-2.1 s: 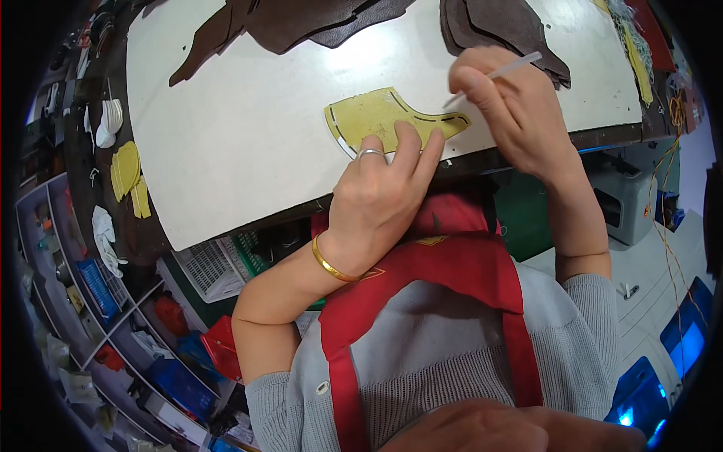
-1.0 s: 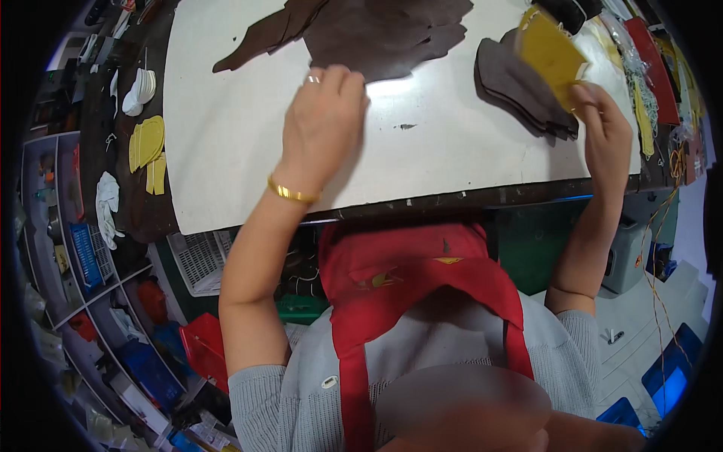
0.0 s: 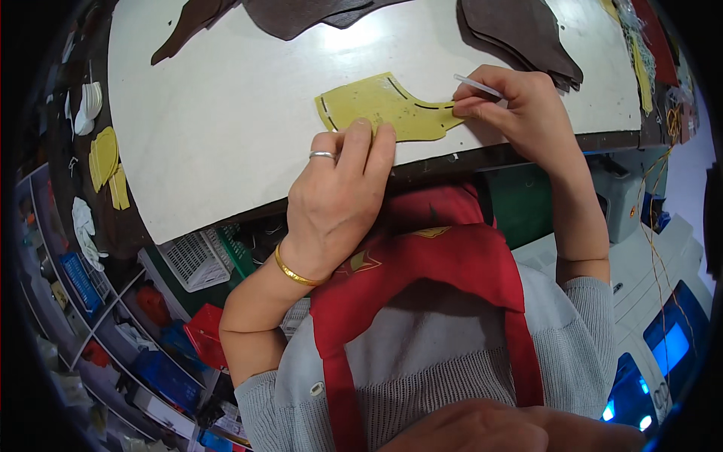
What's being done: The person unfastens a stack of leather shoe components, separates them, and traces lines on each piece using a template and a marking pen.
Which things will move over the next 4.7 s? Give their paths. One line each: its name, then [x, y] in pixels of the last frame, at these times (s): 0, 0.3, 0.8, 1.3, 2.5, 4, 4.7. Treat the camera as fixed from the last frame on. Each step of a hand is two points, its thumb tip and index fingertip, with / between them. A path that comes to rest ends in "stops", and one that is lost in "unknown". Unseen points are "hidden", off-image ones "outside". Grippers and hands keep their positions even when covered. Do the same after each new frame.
yellow shoe template: [378, 108] [381, 111] [328, 112] [370, 113] [451, 37] [313, 111] [358, 109]
silver marking pen: [479, 87] [488, 86] [352, 106] [436, 52] [546, 74] [337, 97] [437, 64]
left hand: [360, 164]/[386, 123] [373, 164]/[407, 126] [423, 173]/[419, 137] [423, 159]/[424, 132] [349, 147]/[357, 124] [415, 172]/[410, 133] [410, 151]/[411, 127]
right hand: [460, 107]/[462, 96] [470, 86]/[477, 73] [339, 127]/[346, 111] [392, 70]/[411, 65] [511, 63]/[504, 55] [327, 130]/[332, 119] [393, 72]/[402, 64]

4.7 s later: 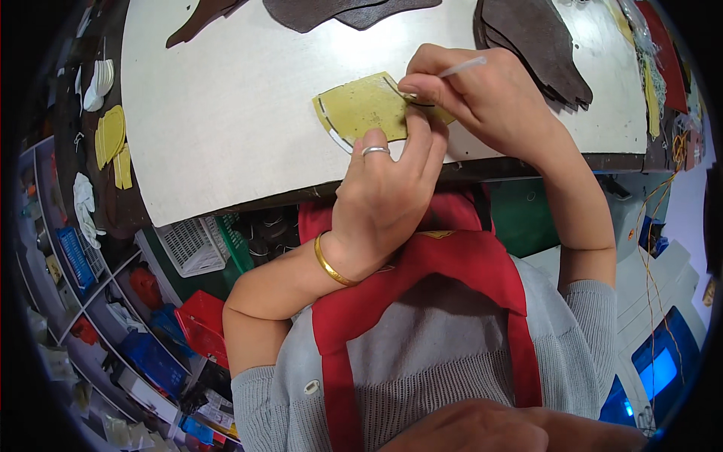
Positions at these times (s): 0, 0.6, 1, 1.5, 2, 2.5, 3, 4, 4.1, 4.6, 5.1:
yellow shoe template: [368, 110] [375, 107] [385, 89] [617, 37] [599, 28] [388, 105] [380, 105] [381, 102] [379, 101] [369, 105] [379, 103]
silver marking pen: [450, 72] [529, 90] [426, 108] [598, 84] [604, 74] [460, 102] [466, 92] [477, 67] [473, 69] [354, 54] [467, 93]
brown leather shoe piece: hidden hidden hidden [368, 52] [402, 97] [409, 142] hidden hidden hidden hidden hidden
left hand: [415, 156]/[418, 132] [408, 152]/[425, 122] [390, 126]/[406, 101] [314, 102]/[325, 78] [349, 142]/[367, 121] [370, 153]/[368, 141] [365, 156]/[380, 128] [414, 151]/[425, 123] [416, 151]/[425, 124] [435, 159]/[424, 134] [430, 153]/[432, 126]
right hand: [406, 76]/[416, 70] [486, 91]/[494, 94] [443, 103]/[461, 93] [627, 43]/[589, 12] [608, 37]/[572, 13] [436, 102]/[437, 98] [451, 103]/[454, 94] [453, 53]/[435, 78] [442, 58]/[431, 79] [329, 79]/[340, 64] [420, 89]/[442, 84]

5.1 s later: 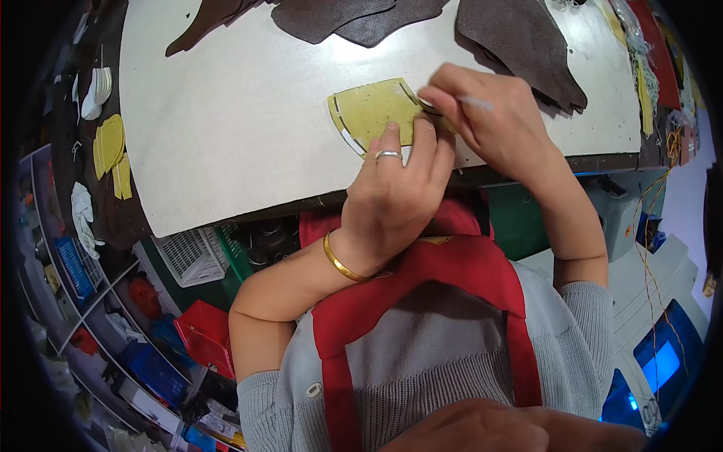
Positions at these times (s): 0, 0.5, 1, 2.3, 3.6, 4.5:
yellow shoe template: [380, 112] [385, 107] [549, 24] [376, 113] [376, 112] [486, 42]
silver marking pen: [465, 101] [442, 77] [614, 75] [471, 115] [508, 111] [583, 96]
brown leather shoe piece: [328, 16] [328, 16] [353, 43] hidden hidden [524, 42]
brown leather shoe piece: [386, 24] [386, 24] [386, 24] [386, 24] [386, 24] [394, 102]
left hand: [430, 160]/[432, 134] [412, 150]/[428, 127] [340, 101]/[339, 73] [367, 166]/[393, 129] [409, 163]/[428, 135] [370, 138]/[373, 115]
right hand: [421, 98]/[441, 93] [448, 83]/[455, 80] [579, 60]/[575, 57] [462, 106]/[466, 91] [469, 101]/[486, 102] [544, 68]/[540, 63]

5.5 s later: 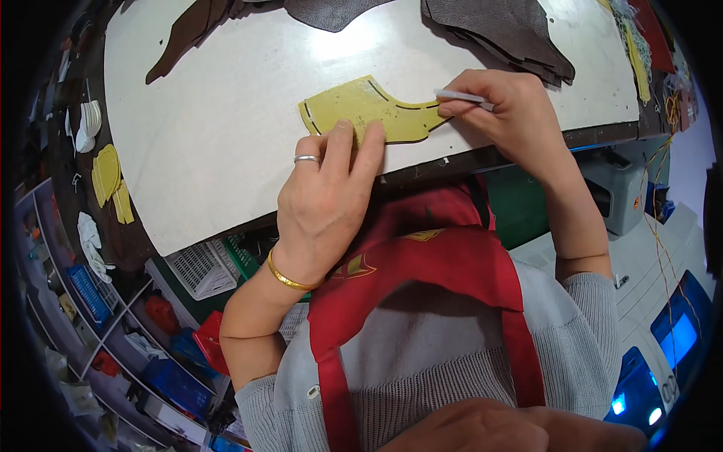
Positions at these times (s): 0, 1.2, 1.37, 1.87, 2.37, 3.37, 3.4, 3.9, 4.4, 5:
yellow shoe template: [361, 113] [357, 115] [356, 115] [359, 112] outside [355, 109] [354, 108] [325, 116] [354, 111] [352, 112]
silver marking pen: [464, 98] [417, 51] [429, 73] [421, 76] [598, 41] [452, 92] [448, 100] [377, 82] [418, 38] [492, 96]
left hand: [350, 166]/[369, 128] [412, 162]/[416, 135] [409, 163]/[411, 140] [387, 157]/[399, 135] [345, 75]/[341, 46] [341, 162]/[365, 121] [346, 162]/[366, 122] [396, 169]/[397, 130] [401, 162]/[407, 127] [392, 157]/[407, 124]
right hand: [446, 108]/[446, 94] [369, 63]/[381, 63] [384, 85]/[409, 78] [418, 88]/[425, 79] [553, 26]/[550, 20] [439, 101]/[441, 89] [440, 104]/[442, 92] [336, 115]/[346, 106] [364, 58]/[368, 55] [453, 90]/[472, 90]

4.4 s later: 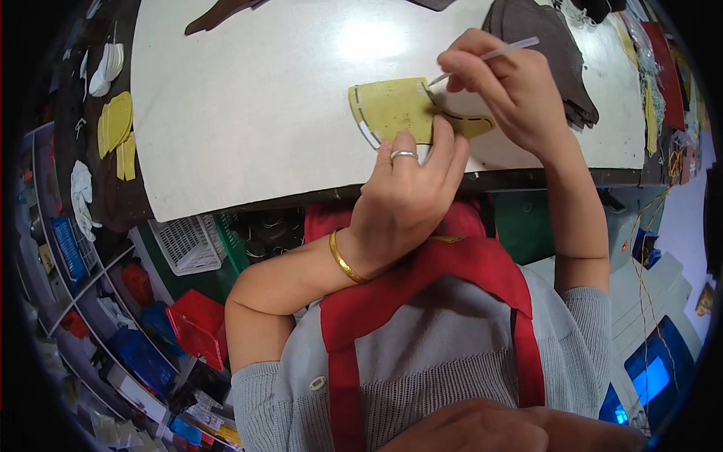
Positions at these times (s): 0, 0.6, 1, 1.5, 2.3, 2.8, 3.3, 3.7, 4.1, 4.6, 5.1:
yellow shoe template: [402, 110] [398, 111] [409, 100] [544, 40] [401, 108] [406, 107] [382, 112] [396, 106] [396, 104] [467, 62] [444, 90]
silver marking pen: [483, 59] [530, 124] [442, 109] [611, 122] [484, 89] [527, 93] [363, 78] [470, 62] [543, 101] [530, 112] [519, 96]
brown leather shoe piece: hidden hidden outside [415, 74] [437, 136] hidden hidden hidden hidden hidden [545, 45]
brown leather shoe piece: hidden hidden hidden [427, 5] [427, 5] [427, 5] [427, 5] [427, 5] [427, 5] [427, 5] [389, 106]
left hand: [436, 167]/[448, 136] [427, 161]/[447, 133] [423, 141]/[436, 124] [381, 113]/[391, 89] [384, 153]/[399, 126] [406, 161]/[430, 125] [439, 167]/[438, 135] [430, 149]/[439, 117] [426, 143]/[442, 114] [437, 112]/[459, 89] [385, 150]/[392, 129]
right hand: [434, 63]/[431, 61] [499, 112]/[513, 115] [461, 120]/[471, 104] [578, 86]/[572, 78] [470, 99]/[469, 91] [495, 80]/[502, 69] [346, 94]/[359, 81] [427, 71]/[438, 70] [497, 95]/[510, 97] [514, 98]/[518, 95] [497, 97]/[493, 87]

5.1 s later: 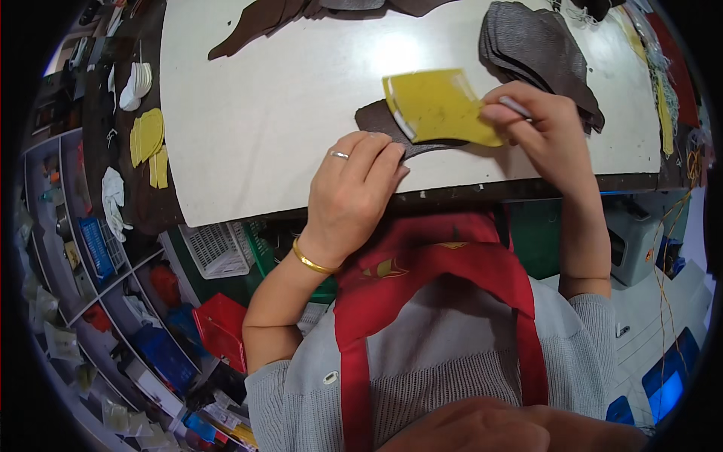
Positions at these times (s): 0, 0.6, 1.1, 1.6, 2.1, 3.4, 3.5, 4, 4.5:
yellow shoe template: [441, 108] [403, 122] [410, 120] [406, 121] [402, 122] [530, 48] [455, 94] [403, 123] [404, 120]
silver marking pen: [515, 107] [470, 94] [499, 102] [361, 113] [460, 62] [611, 109] [545, 113] [465, 116] [484, 112]
brown leather shoe piece: [391, 127] [437, 148] hidden hidden hidden [537, 55] stops
brown leather shoe piece: hidden hidden hidden hidden hidden [408, 93] [396, 124] [434, 151] hidden
left hand: [392, 167]/[396, 148] [393, 168]/[403, 145] [403, 169]/[431, 134] [443, 188]/[444, 147] [445, 166]/[448, 138] [387, 126]/[392, 109] [381, 160]/[391, 144] [389, 170]/[399, 148] [396, 170]/[427, 135]
right hand: [493, 110]/[491, 100] [460, 108]/[461, 97] [483, 105]/[489, 93] [367, 134]/[373, 123] [421, 78]/[436, 78] [575, 89]/[570, 83] [515, 101]/[511, 97] [453, 120]/[454, 109] [479, 116]/[486, 102]

